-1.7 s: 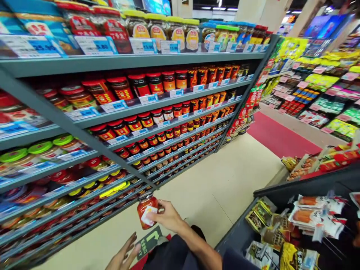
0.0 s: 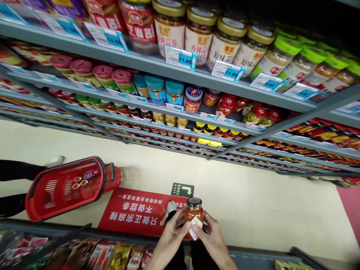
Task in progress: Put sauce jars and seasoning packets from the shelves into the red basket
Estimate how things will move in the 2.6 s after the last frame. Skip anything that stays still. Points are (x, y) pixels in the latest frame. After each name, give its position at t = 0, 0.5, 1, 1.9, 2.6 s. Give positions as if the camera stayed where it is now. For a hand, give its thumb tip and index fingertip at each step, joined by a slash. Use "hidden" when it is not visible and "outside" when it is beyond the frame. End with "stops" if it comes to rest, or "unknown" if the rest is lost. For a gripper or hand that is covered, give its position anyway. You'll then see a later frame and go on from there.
orange-red chili sauce jar with black lid and white diamond label: (194, 218) (193, 222) (202, 226) (188, 229) (152, 213)
left hand: (189, 221)/(191, 207) (190, 223)/(190, 215) (198, 229)/(198, 217) (184, 234)/(186, 224) (144, 220)/(151, 207)
right hand: (193, 227)/(193, 211) (193, 230)/(193, 216) (203, 233)/(200, 221) (188, 236)/(187, 228) (151, 221)/(156, 214)

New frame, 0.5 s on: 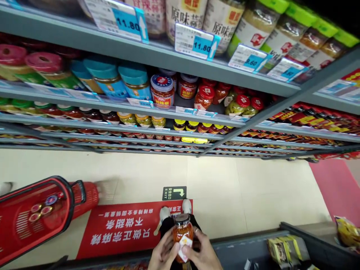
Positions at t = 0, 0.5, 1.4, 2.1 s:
orange-red chili sauce jar with black lid and white diamond label: (183, 236) (193, 238) (180, 242) (132, 237)
left hand: (178, 241)/(179, 227) (189, 243)/(189, 227) (175, 251)/(177, 236) (120, 251)/(131, 229)
right hand: (183, 247)/(184, 226) (195, 247)/(192, 231) (179, 252)/(179, 240) (131, 249)/(139, 235)

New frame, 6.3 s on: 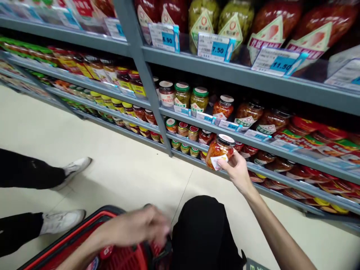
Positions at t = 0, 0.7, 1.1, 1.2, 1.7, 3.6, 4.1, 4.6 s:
orange-red chili sauce jar with black lid and white diamond label: (220, 152) (223, 110) (221, 109) (221, 108) (221, 106) (225, 110) (226, 110) (229, 107)
left hand: (169, 227)/(163, 243) (221, 125)/(219, 106) (216, 119)/(217, 108) (217, 118)/(217, 107) (219, 115)/(219, 103) (214, 110)/(218, 101) (200, 114)/(201, 114) (218, 110)/(215, 110)
right hand: (217, 160)/(220, 149) (218, 120)/(228, 102) (219, 116)/(229, 99) (219, 116)/(229, 99) (221, 114)/(234, 94) (228, 114)/(230, 99) (215, 118)/(215, 118) (228, 109)/(233, 98)

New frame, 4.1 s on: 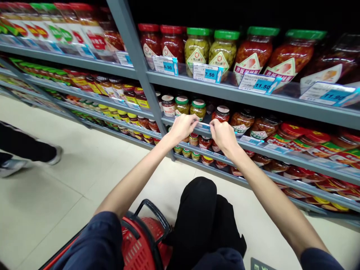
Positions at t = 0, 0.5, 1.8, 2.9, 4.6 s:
orange-red chili sauce jar with black lid and white diamond label: (221, 117) (223, 114) (223, 119) (213, 116) (220, 117)
left hand: (198, 122)/(199, 121) (214, 118)/(211, 118) (212, 127)/(210, 120) (204, 117)/(205, 115) (218, 120)/(218, 106)
right hand: (212, 125)/(212, 124) (222, 117)/(227, 107) (219, 121)/(227, 112) (212, 120)/(221, 105) (223, 112)/(220, 101)

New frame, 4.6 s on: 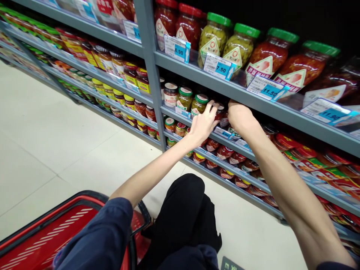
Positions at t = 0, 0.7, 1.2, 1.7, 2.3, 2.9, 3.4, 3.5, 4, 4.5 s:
left hand: (218, 120)/(221, 105) (193, 124)/(195, 117) (189, 103)/(187, 86) (187, 102)/(186, 88) (186, 101)/(183, 87) (184, 101)/(182, 86) (212, 113)/(212, 102) (221, 119)/(222, 105) (216, 116)/(219, 106) (223, 115)/(226, 102)
right hand: (225, 112)/(224, 101) (211, 126)/(212, 112) (196, 111)/(206, 99) (195, 109)/(205, 95) (193, 109)/(204, 94) (190, 109)/(203, 94) (230, 113)/(230, 109) (230, 112)/(231, 106) (225, 111)/(228, 104) (229, 114)/(232, 104)

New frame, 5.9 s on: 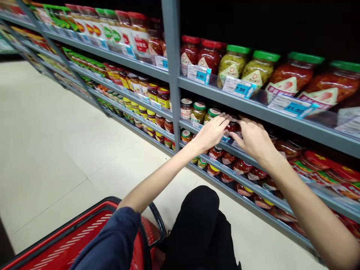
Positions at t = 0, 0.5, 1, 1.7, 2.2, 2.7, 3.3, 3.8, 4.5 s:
left hand: (223, 131)/(233, 121) (171, 114)/(169, 109) (184, 114)/(170, 102) (179, 113)/(168, 101) (180, 113)/(168, 101) (180, 113)/(170, 102) (216, 114)/(215, 104) (247, 131)/(248, 117) (252, 131)/(251, 119)
right hand: (234, 132)/(237, 121) (187, 111)/(189, 101) (185, 110)/(195, 103) (181, 108)/(188, 101) (182, 108)/(189, 101) (182, 109)/(188, 100) (237, 189)/(233, 181) (242, 242)/(237, 231) (270, 210)/(267, 193)

